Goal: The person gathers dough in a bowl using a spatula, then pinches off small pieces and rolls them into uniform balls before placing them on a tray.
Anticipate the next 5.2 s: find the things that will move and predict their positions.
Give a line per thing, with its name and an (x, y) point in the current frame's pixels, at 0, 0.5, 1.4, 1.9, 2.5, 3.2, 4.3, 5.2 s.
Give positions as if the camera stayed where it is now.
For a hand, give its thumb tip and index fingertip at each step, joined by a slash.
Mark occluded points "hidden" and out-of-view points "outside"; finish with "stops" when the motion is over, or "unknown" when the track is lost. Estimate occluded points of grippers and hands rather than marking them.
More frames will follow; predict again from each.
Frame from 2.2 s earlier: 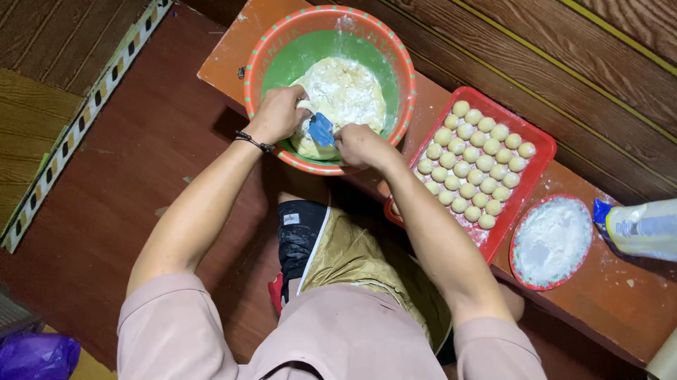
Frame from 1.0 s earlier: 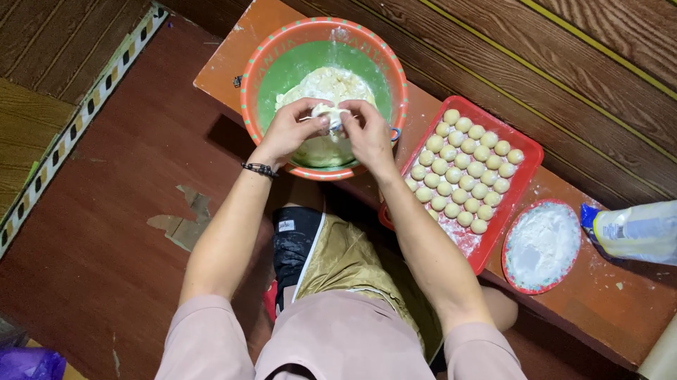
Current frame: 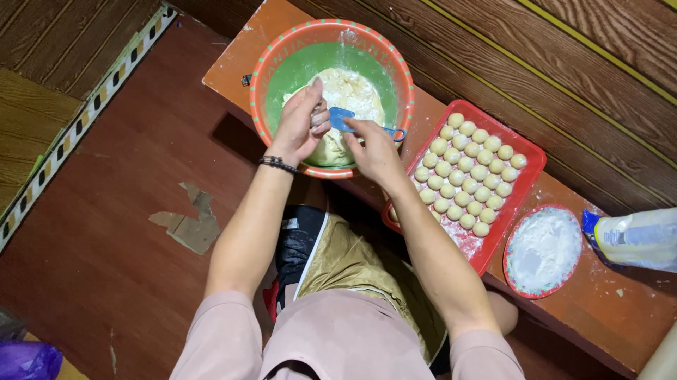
small piece of dough: (316, 114) (320, 113) (306, 101) (305, 101) (297, 97) (354, 128) (339, 123) (496, 218)
left hand: (316, 75)/(313, 103) (301, 67)/(318, 97) (296, 86)/(306, 80) (297, 88)/(303, 78) (302, 94)/(299, 79) (340, 116)/(351, 108) (339, 115)/(338, 98) (496, 222)/(495, 209)
right hand: (347, 138)/(344, 120) (336, 135)/(339, 134) (326, 148)/(328, 156) (324, 146)/(329, 145) (323, 143)/(325, 143) (354, 130)/(354, 123) (351, 133)/(343, 128) (511, 219)/(510, 213)

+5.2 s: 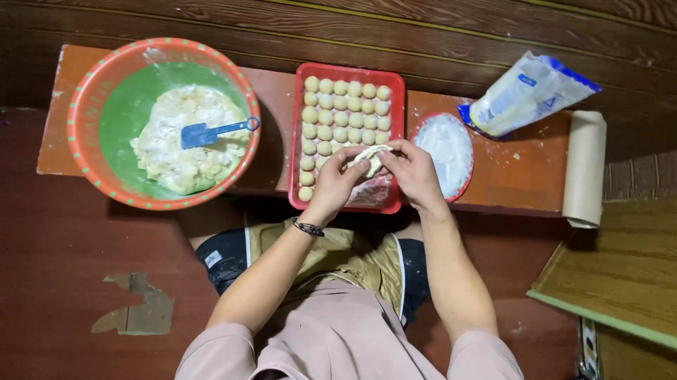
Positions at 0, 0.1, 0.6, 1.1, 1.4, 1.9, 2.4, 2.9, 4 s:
small piece of dough: (370, 158) (378, 160) (392, 161) (386, 157) (379, 160) (371, 164) (368, 164) (368, 165) (206, 140)
left hand: (368, 163)/(366, 151) (374, 164)/(373, 153) (386, 159)/(388, 156) (385, 158)/(381, 148) (372, 164)/(374, 153) (373, 165)/(371, 153) (369, 164)/(368, 149) (360, 169)/(363, 156) (186, 123)/(203, 121)
right hand: (382, 153)/(381, 148) (386, 155)/(386, 149) (397, 160)/(398, 152) (391, 167)/(397, 153) (379, 169)/(382, 153) (384, 163)/(381, 152) (374, 167)/(372, 154) (378, 163)/(379, 151) (255, 148)/(255, 142)

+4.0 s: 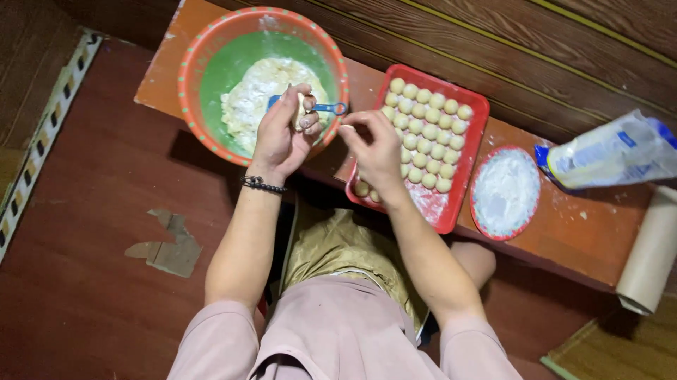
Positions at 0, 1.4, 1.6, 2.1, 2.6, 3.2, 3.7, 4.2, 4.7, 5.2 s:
small piece of dough: (300, 109) hidden (427, 174) (438, 165) (436, 165) (437, 177) (440, 178) (434, 177) (431, 178) (429, 183)
left hand: (291, 87)/(304, 90) (445, 163)/(459, 163) (433, 149)/(435, 127) (431, 148)/(448, 131) (437, 168)/(436, 156) (436, 183)/(433, 177) (436, 175)/(432, 169) (438, 179)/(434, 164) (430, 182)/(427, 170) (425, 183)/(425, 172)
right hand: (340, 129)/(342, 124) (462, 159)/(475, 122) (459, 162)/(468, 128) (435, 167)/(449, 147) (442, 173)/(453, 155) (447, 176)/(451, 167) (448, 175)/(447, 172) (462, 173)/(445, 173) (448, 173)/(443, 160) (430, 179)/(433, 171)

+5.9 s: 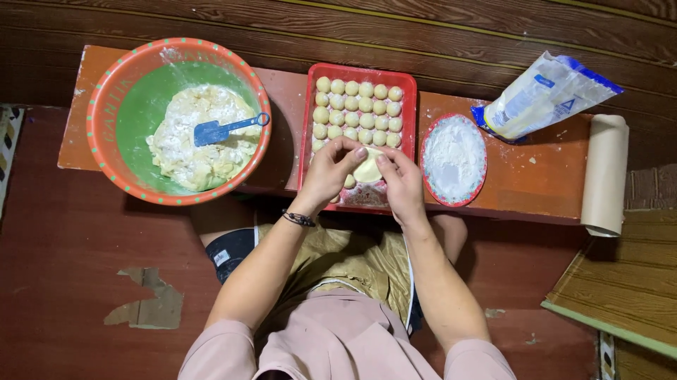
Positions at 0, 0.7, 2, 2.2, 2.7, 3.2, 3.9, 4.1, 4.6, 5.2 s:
left hand: (365, 153)/(363, 150) (367, 156)/(364, 146) (362, 154)/(363, 153) (365, 168)/(361, 162) (367, 168)/(362, 161) (364, 160)/(361, 161) (363, 163)/(362, 160) (369, 159)/(367, 154) (366, 162)/(364, 156) (363, 162)/(361, 159)
right hand: (381, 157)/(377, 150) (383, 152)/(384, 147) (374, 163)/(376, 158) (374, 165)/(374, 145) (373, 164)/(369, 158) (370, 162)/(372, 155) (372, 163)/(369, 152) (382, 155)/(381, 150) (380, 154)/(382, 148) (363, 166)/(365, 153)

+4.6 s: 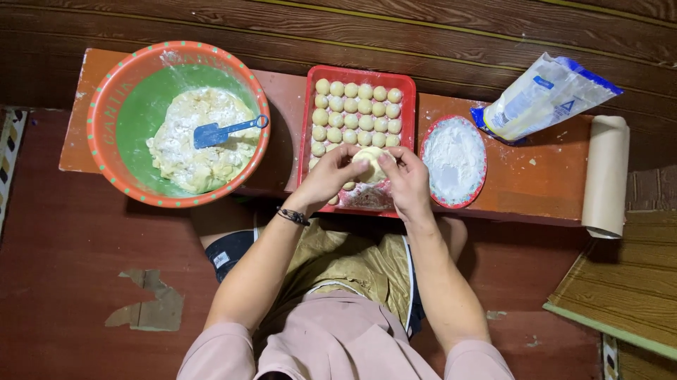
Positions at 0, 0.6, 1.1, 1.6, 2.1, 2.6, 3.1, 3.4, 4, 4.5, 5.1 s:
small piece of dough: (369, 165) (363, 168) (363, 165) (368, 161) (363, 165) (359, 162) (360, 161) (363, 162) (362, 161) (368, 159) (369, 151)
left hand: (367, 164)/(366, 158) (365, 164)/(363, 161) (363, 157)/(362, 156) (368, 160)/(364, 152) (366, 159)/(364, 153) (362, 158)/(356, 153) (365, 159)/(360, 154) (365, 159)/(360, 151) (367, 154)/(367, 145) (368, 161)/(366, 154) (362, 146)/(364, 140)
right hand: (382, 156)/(383, 150) (365, 167)/(367, 155) (369, 164)/(372, 154) (373, 159)/(376, 152) (372, 161)/(372, 148) (366, 167)/(368, 151) (366, 165)/(368, 155) (367, 166)/(369, 153) (372, 163)/(373, 153) (381, 156)/(382, 147) (384, 159)/(383, 148)

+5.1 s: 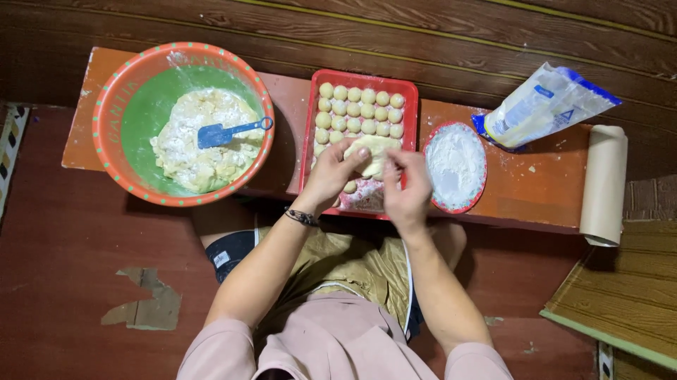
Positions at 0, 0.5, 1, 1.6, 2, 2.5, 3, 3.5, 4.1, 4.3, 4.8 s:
small piece of dough: (371, 154) (370, 162) (370, 170) (371, 176) (370, 174) (372, 177) (370, 174) (365, 167) (370, 163) (381, 161) (382, 159)
left hand: (364, 149)/(366, 143) (374, 167)/(373, 157) (370, 159)/(370, 153) (366, 158)/(366, 153) (369, 164)/(367, 153) (369, 162)/(369, 156) (366, 166)/(367, 161) (367, 166)/(367, 157) (372, 174)/(368, 154) (369, 171)/(373, 174) (370, 168)/(370, 162)
right hand: (386, 162)/(385, 151) (378, 163)/(382, 153) (374, 163)/(375, 154) (378, 159)/(377, 155) (372, 164)/(373, 153) (376, 167)/(377, 158) (376, 165)/(376, 157) (379, 161)/(375, 155) (378, 164)/(380, 149) (379, 163)/(381, 141) (379, 162)/(389, 137)

